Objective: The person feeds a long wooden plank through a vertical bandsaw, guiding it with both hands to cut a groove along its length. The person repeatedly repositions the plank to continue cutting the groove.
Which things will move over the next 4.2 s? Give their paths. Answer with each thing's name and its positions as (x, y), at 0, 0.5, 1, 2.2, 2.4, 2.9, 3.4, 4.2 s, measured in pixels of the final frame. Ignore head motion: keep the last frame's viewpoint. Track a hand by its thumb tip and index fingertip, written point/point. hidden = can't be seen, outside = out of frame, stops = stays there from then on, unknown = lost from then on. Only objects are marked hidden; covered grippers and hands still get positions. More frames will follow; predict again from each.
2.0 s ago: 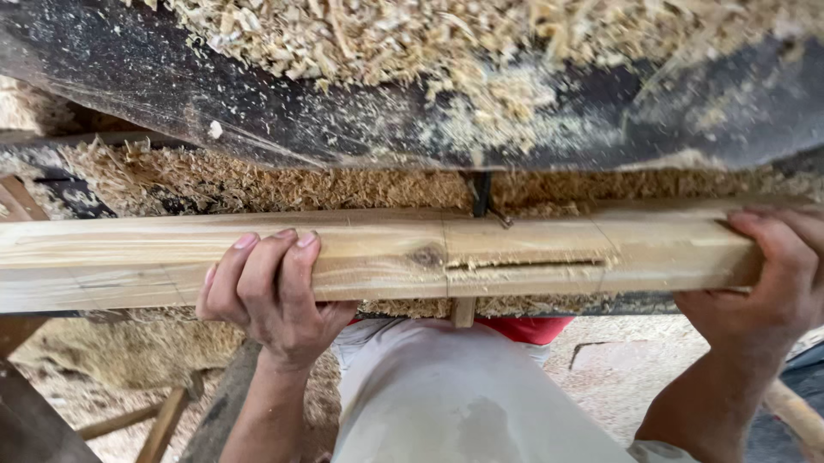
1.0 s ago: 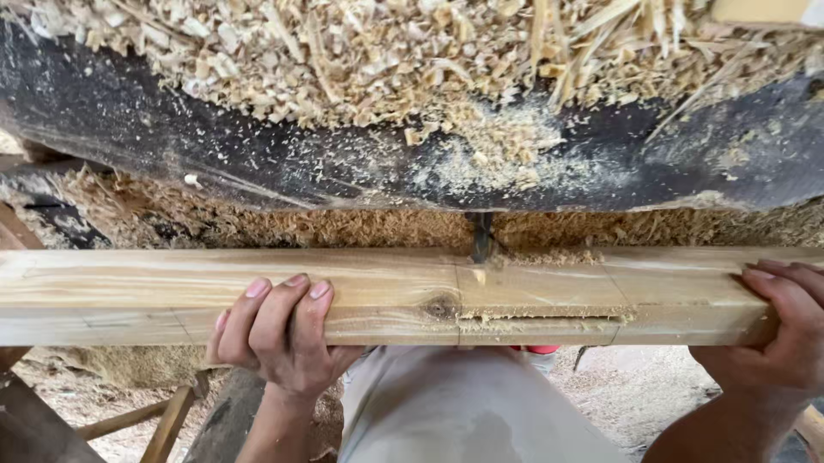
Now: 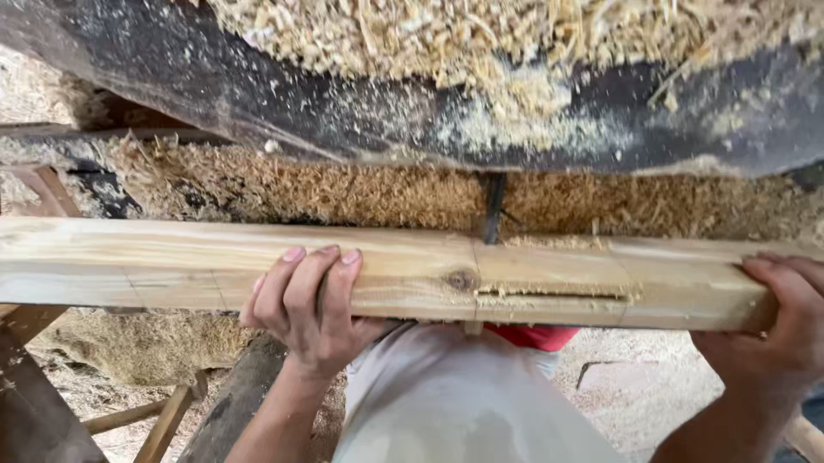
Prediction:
long pale wooden plank: (406, 274) (413, 260) (417, 262) (411, 272) (413, 271) (421, 238) (420, 229) (426, 270)
left hand: (400, 292)/(351, 263) (398, 299)/(350, 253) (412, 277)/(350, 245) (414, 292)/(360, 257) (417, 299)/(362, 256) (412, 261)/(364, 230) (406, 252)/(361, 225) (378, 233)/(370, 227)
right hand: (684, 288)/(759, 271) (701, 281)/(774, 254) (707, 258)/(778, 230) (709, 305)/(757, 286) (707, 303)/(753, 283) (682, 282)/(732, 266) (680, 242)/(749, 217) (653, 250)/(703, 232)

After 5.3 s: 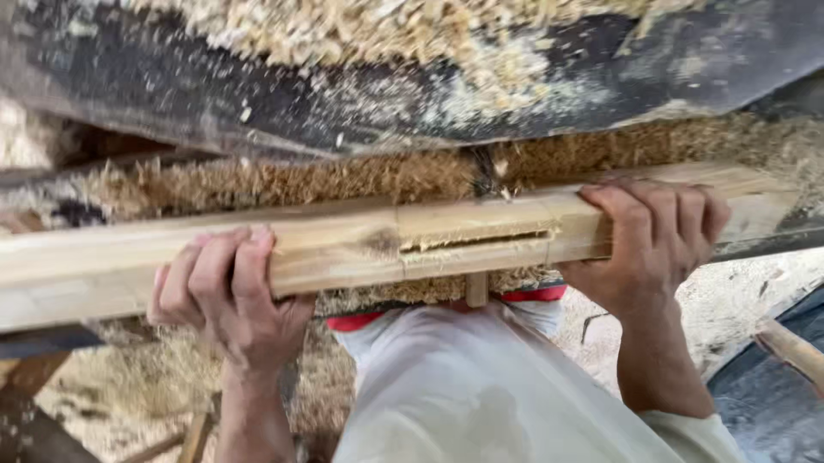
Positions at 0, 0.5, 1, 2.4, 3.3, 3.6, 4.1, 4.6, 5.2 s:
long pale wooden plank: (341, 247) (332, 256) (332, 259) (367, 265) (338, 259) (346, 252) (358, 259) (407, 246) (382, 251)
left hand: (304, 278)/(264, 270) (265, 266)/(257, 255) (281, 271)/(245, 260) (310, 255)/(303, 237) (277, 260)/(274, 228) (299, 257)/(269, 224) (295, 241)/(286, 228) (358, 223)/(352, 205) (317, 238)/(317, 207)
right hand: (566, 233)/(594, 217) (540, 236)/(576, 211) (552, 239)/(582, 224) (592, 229)/(632, 216) (552, 223)/(596, 202) (558, 221)/(596, 199) (593, 215)/(625, 187) (615, 219)/(680, 183) (602, 234)/(661, 190)

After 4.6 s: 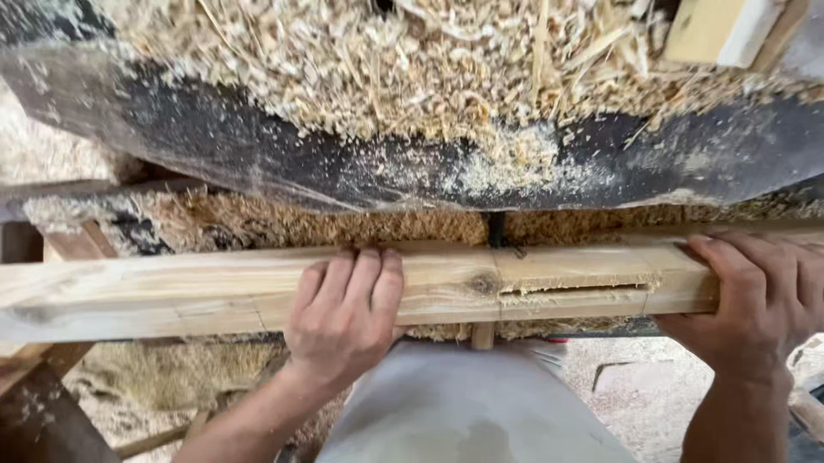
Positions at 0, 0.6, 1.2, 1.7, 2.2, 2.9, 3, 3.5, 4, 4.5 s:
long pale wooden plank: (431, 284) (407, 287) (368, 333) (410, 354) (463, 333) (466, 299) (467, 297) (461, 296) (460, 292) (457, 280)
left hand: (388, 263)/(383, 245) (349, 274)/(350, 245) (344, 324)/(317, 299) (359, 396)/(283, 357) (408, 385)/(348, 306) (395, 320)/(341, 275) (390, 322)/(341, 272) (382, 319)/(335, 272) (384, 311)/(332, 267) (387, 311)/(326, 263)
right hand: (636, 266)/(702, 235) (623, 279)/(682, 240) (563, 345)/(633, 312) (609, 365)/(680, 341) (610, 325)/(658, 308) (595, 322)/(652, 270) (595, 320)/(655, 268) (599, 310)/(650, 260) (598, 311)/(656, 260) (605, 297)/(658, 240)

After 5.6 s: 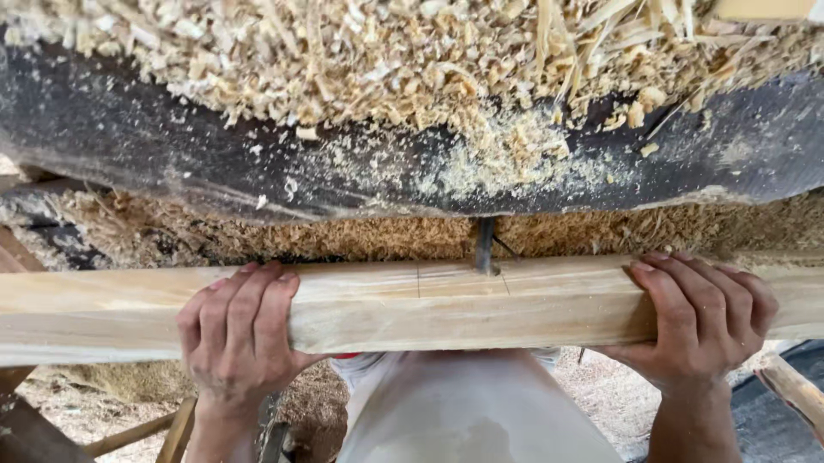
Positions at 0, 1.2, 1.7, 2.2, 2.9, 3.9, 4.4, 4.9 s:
long pale wooden plank: (431, 305) (433, 293) (432, 302) (431, 305) (434, 314) (439, 332) (444, 310) (446, 297)
left hand: (350, 331)/(286, 278) (353, 321)/(290, 281) (348, 316)/(293, 275) (354, 316)/(290, 273) (350, 330)/(299, 281) (352, 323)/(305, 277) (355, 352)/(303, 282) (360, 338)/(308, 273)
right hand: (577, 321)/(639, 272) (581, 318)/(646, 273) (589, 319)/(651, 268) (595, 301)/(657, 246) (586, 327)/(648, 280) (590, 328)/(656, 273) (603, 324)/(667, 279) (617, 318)/(685, 259)

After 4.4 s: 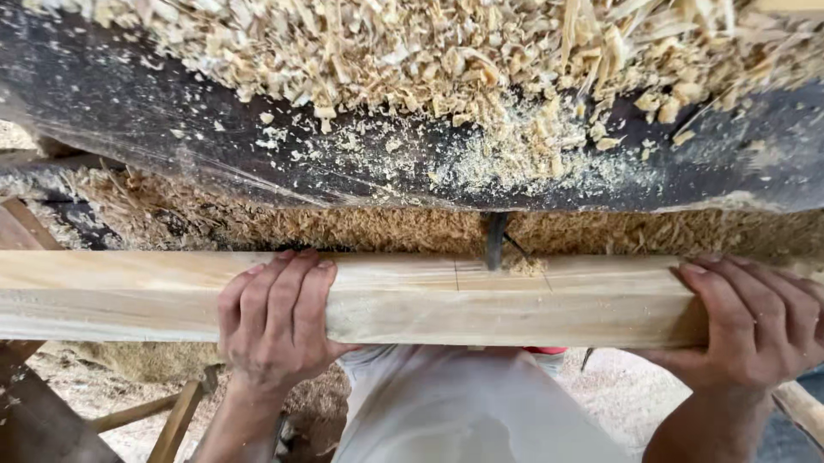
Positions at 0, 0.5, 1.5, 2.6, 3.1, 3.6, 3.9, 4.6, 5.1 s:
long pale wooden plank: (458, 300) (461, 287) (465, 304) (468, 310) (475, 310) (480, 296) (482, 322) (485, 322) (491, 311)
left hand: (368, 336)/(320, 264) (374, 323)/(325, 256) (389, 339)/(334, 271) (397, 342)/(336, 274) (393, 336)/(337, 274) (396, 323)/(337, 258) (405, 338)/(337, 273) (399, 359)/(349, 287) (405, 348)/(350, 278)
right hand: (624, 324)/(695, 280) (639, 319)/(716, 260) (632, 331)/(701, 284) (621, 334)/(703, 290) (642, 330)/(712, 275) (663, 326)/(729, 260) (639, 332)/(716, 280) (656, 353)/(732, 291) (667, 345)/(736, 276)

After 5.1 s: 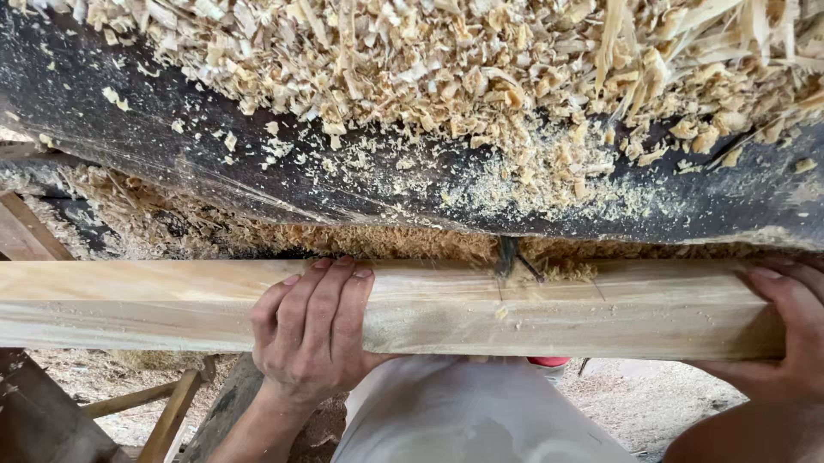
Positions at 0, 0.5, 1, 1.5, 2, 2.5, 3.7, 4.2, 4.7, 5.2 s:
long pale wooden plank: (497, 310) (505, 305) (491, 329) (479, 299) (482, 291) (515, 291) (489, 277) (499, 300) (431, 311) (462, 316)
left hand: (414, 348)/(358, 277) (394, 306)/(360, 258) (409, 326)/(358, 258) (400, 336)/(335, 263) (384, 288)/(329, 251) (426, 330)/(364, 254) (392, 312)/(353, 234) (429, 331)/(395, 247) (352, 303)/(347, 266) (336, 299)/(332, 264)
right hand: (668, 344)/(740, 278) (669, 310)/(748, 257) (642, 300)/(718, 260) (625, 319)/(708, 283) (640, 307)/(729, 268) (660, 312)/(743, 270) (637, 323)/(707, 260) unknown

